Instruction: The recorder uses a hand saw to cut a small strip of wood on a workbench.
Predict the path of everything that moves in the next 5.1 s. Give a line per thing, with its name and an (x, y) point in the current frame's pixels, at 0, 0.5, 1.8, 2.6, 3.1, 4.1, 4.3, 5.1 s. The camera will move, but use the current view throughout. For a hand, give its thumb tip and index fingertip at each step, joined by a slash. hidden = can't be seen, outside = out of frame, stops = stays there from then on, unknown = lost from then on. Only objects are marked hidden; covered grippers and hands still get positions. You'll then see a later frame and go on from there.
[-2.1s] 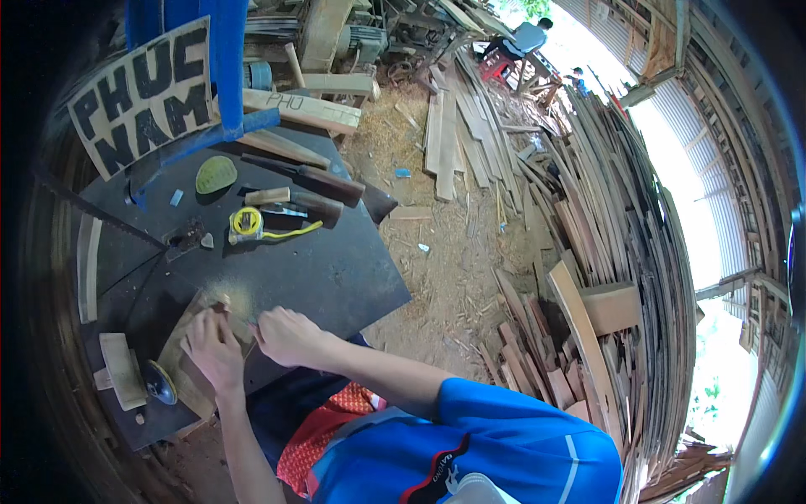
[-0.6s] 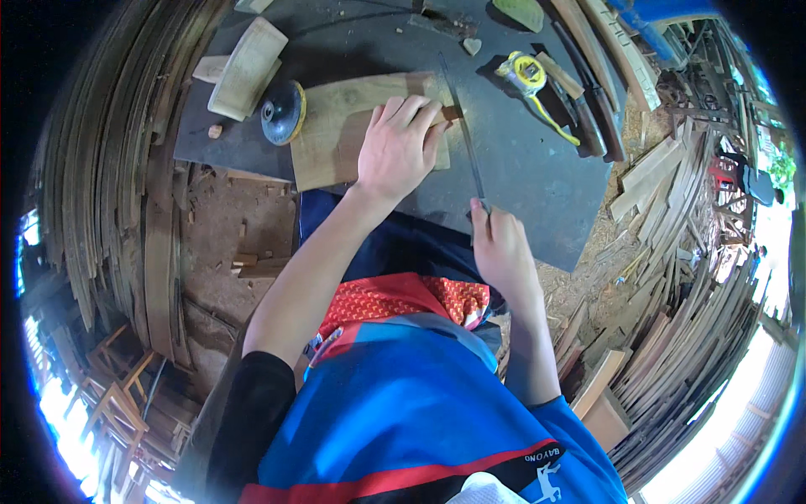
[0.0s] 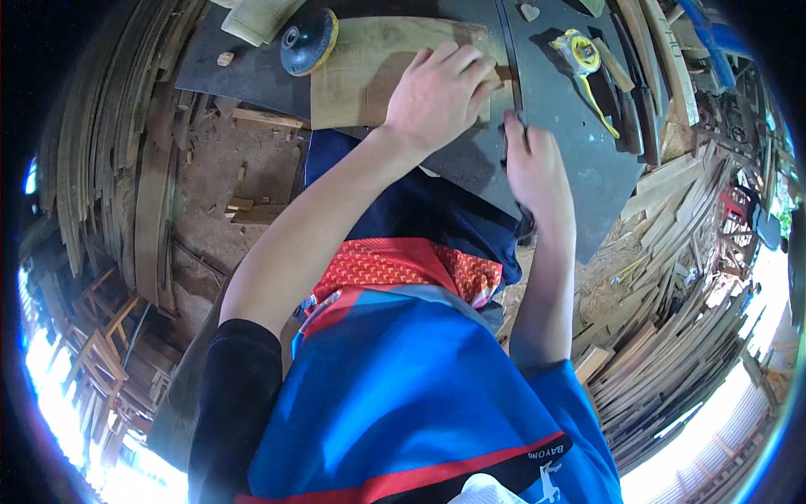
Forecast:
thin hand saw blade with wrapped handle: (516, 91) (520, 95) (513, 128) (516, 142) (506, 150) (503, 152) (499, 153) (494, 156)
small brown wood strip: (480, 78) (486, 84) (479, 70) (469, 68) (452, 65) (438, 87) (439, 89) (441, 98)
left hand: (490, 89)/(485, 72) (498, 95)/(489, 85) (480, 86)/(485, 67) (479, 79)/(476, 58) (470, 76)/(453, 56) (444, 76)/(454, 100) (444, 83)/(447, 103) (447, 98)/(430, 117)
right hand: (508, 135)/(509, 123) (511, 135)/(506, 137) (506, 154)/(510, 186) (521, 183)/(522, 211) (509, 196)/(513, 213) (510, 208)/(512, 220) stops

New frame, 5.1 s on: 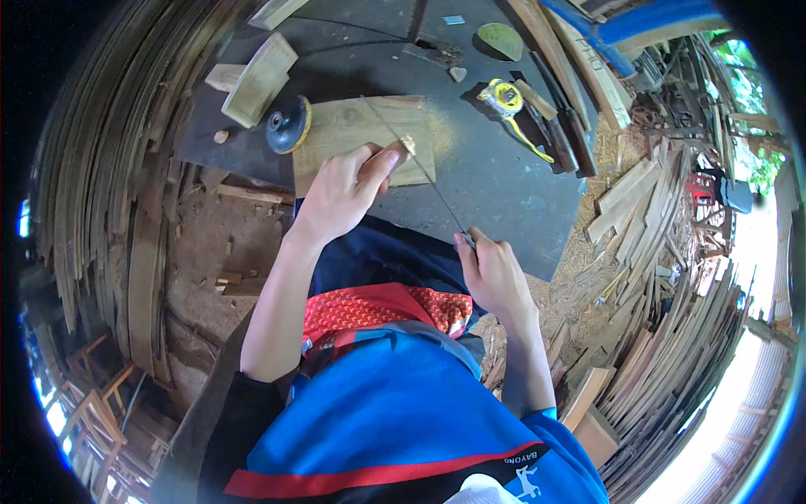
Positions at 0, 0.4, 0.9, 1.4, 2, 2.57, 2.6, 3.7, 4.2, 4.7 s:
thin hand saw blade with wrapped handle: (442, 199) (421, 211) (391, 158) (376, 156) (366, 159) (387, 158) (392, 157) (385, 163) (394, 157) (391, 164)
small brown wood strip: (390, 159) (366, 137) (344, 115) (323, 109) (296, 106) (350, 114) (354, 115) (337, 124) (339, 104) (322, 100)
left hand: (394, 158)/(385, 176) (375, 140)/(360, 151) (345, 121)/(335, 128) (321, 104)/(313, 122) (294, 94)/(293, 121) (357, 113)/(343, 130) (359, 115)/(345, 131) (336, 112)/(331, 142) (333, 91)/(327, 121) (316, 86)/(309, 115)
right hand: (457, 238)/(468, 251) (435, 230)/(446, 239) (410, 205)/(421, 222) (395, 196)/(407, 216) (380, 195)/(393, 211) (410, 192)/(420, 208) (412, 190)/(422, 206) (405, 204)/(416, 224) (409, 196)/(417, 218) (402, 202)/(410, 221)

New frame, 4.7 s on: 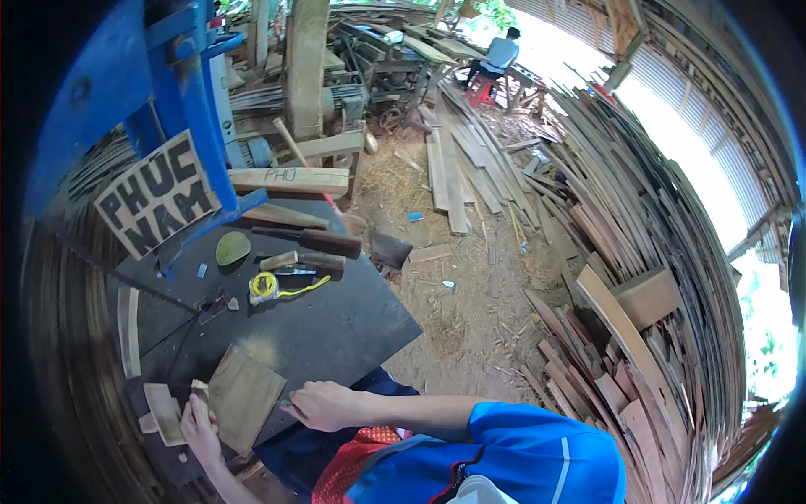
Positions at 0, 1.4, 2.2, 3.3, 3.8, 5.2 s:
thin hand saw blade with wrapped handle: (258, 398) (277, 399) (266, 383) (252, 376) (267, 383) (284, 346)
small brown wood strip: (200, 398) (201, 400) (208, 401) (248, 398) (240, 392) (259, 351)
left hand: (189, 395)/(205, 411) (192, 395)/(206, 411) (208, 400)/(221, 410) (251, 400)/(246, 400) (242, 392)/(240, 397) (267, 354)/(255, 347)
right hand: (283, 411)/(306, 411) (299, 406)/(321, 406) (298, 399)/(310, 396) (270, 393)/(288, 391) (288, 395)/(305, 395) (296, 361)/(310, 365)

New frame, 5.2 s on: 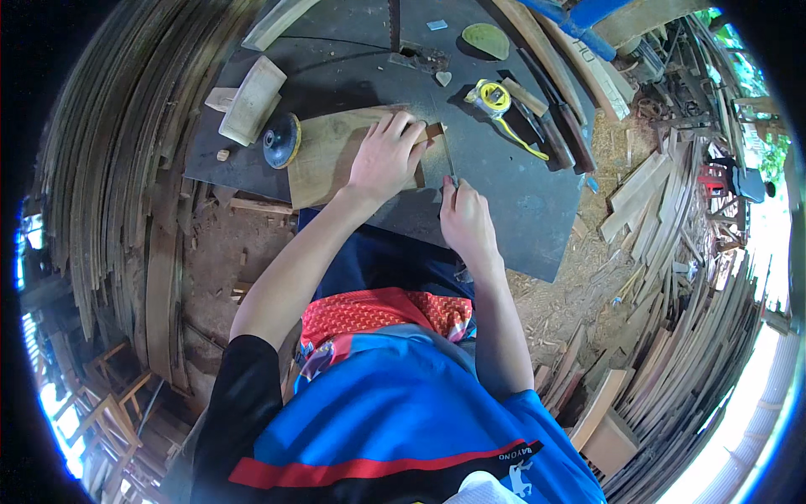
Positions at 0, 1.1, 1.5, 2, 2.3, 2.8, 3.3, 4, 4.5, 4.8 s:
thin hand saw blade with wrapped handle: (450, 157) (451, 144) (455, 142) (449, 140) (481, 183) (476, 193) (467, 167) (461, 154) (450, 135) (445, 148)
small brown wood strip: (421, 136) (419, 132) (427, 131) (420, 128) (438, 136) (426, 132) (433, 134) (434, 140) (421, 125) (419, 130)
left hand: (425, 146)/(421, 129) (425, 139)/(420, 132) (433, 145)/(425, 139) (430, 145)/(420, 141) (443, 143)/(434, 137) (429, 135)/(422, 132) (433, 141)/(426, 138) (435, 148)/(429, 140) (425, 131)/(417, 126) (422, 135)/(411, 125)
right hand: (447, 181)/(450, 196) (447, 171)/(456, 185) (453, 170)/(461, 190) (451, 170)/(466, 190) (474, 220)/(480, 239) (468, 216)/(472, 241) (464, 195)/(471, 217) (454, 178)/(468, 202) (449, 161)/(455, 168) (439, 171)/(450, 190)

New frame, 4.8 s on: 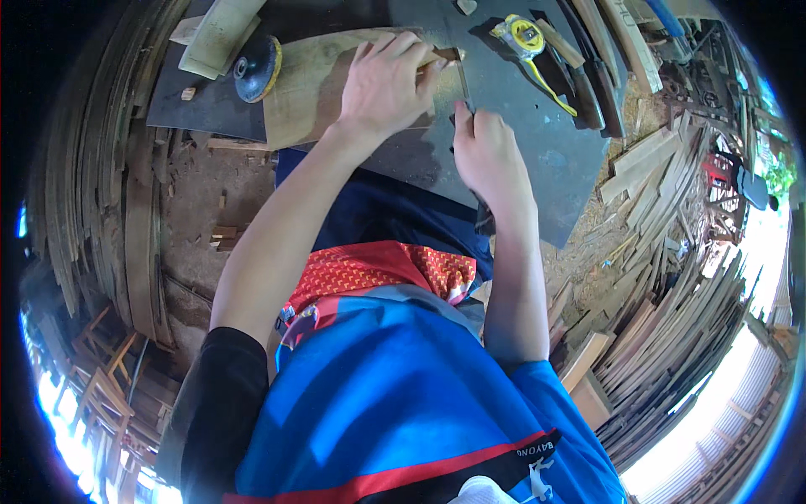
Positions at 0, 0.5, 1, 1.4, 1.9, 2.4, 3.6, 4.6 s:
thin hand saw blade with wrapped handle: (465, 83) (473, 67) (480, 76) (478, 95) (478, 91) (470, 65) (474, 113) (448, 65)
small brown wood strip: (435, 59) (450, 76) (454, 85) (441, 69) (441, 69) (445, 72) (425, 55) (423, 67)
left hand: (438, 65)/(425, 53) (443, 83)/(438, 76) (452, 82)/(443, 76) (443, 76)/(436, 67) (447, 78)/(439, 70) (444, 83)/(441, 73) (429, 64)/(426, 53) (422, 75)/(419, 53)
right hand: (455, 110)/(464, 132) (465, 116)/(466, 110) (477, 115)/(478, 118) (477, 134)/(479, 133) (478, 122)/(476, 138) (468, 99)/(468, 102) (473, 151)/(475, 155) (445, 104)/(446, 112)

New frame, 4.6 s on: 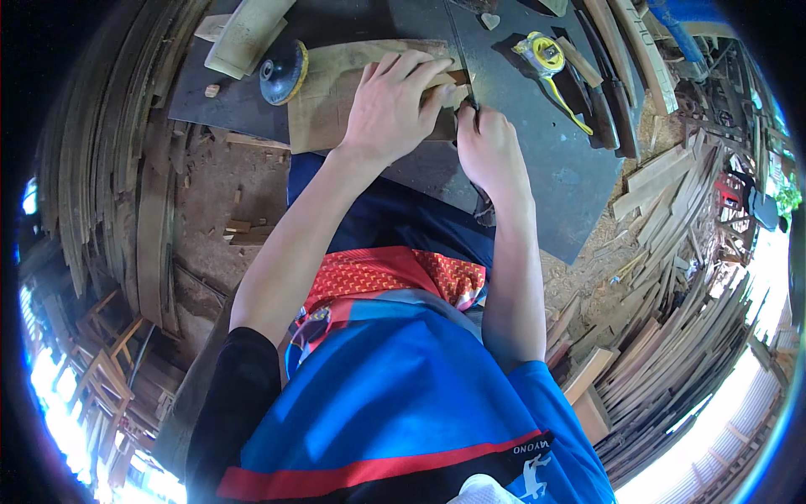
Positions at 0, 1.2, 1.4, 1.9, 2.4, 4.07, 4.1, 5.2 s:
thin hand saw blade with wrapped handle: (467, 79) (476, 106) (471, 98) (492, 117) (494, 128) (463, 117) (465, 119) (467, 123)
small brown wood strip: (443, 81) (442, 113) (442, 113) (408, 76) (436, 93) (437, 81) stops
left hand: (442, 88)/(440, 67) (478, 440)/(466, 433) (413, 97)/(406, 68) (411, 81)/(401, 97) (432, 102)/(424, 85) (443, 92)/(441, 72) (443, 93)/(442, 72) (447, 86)/(443, 69)
right hand: (463, 118)/(463, 125) (470, 139)/(469, 148) (469, 136)/(467, 152) (488, 152)/(489, 165) (495, 168)/(492, 183) (459, 146)/(459, 154) (462, 152)/(462, 160) (457, 163)/(460, 166)

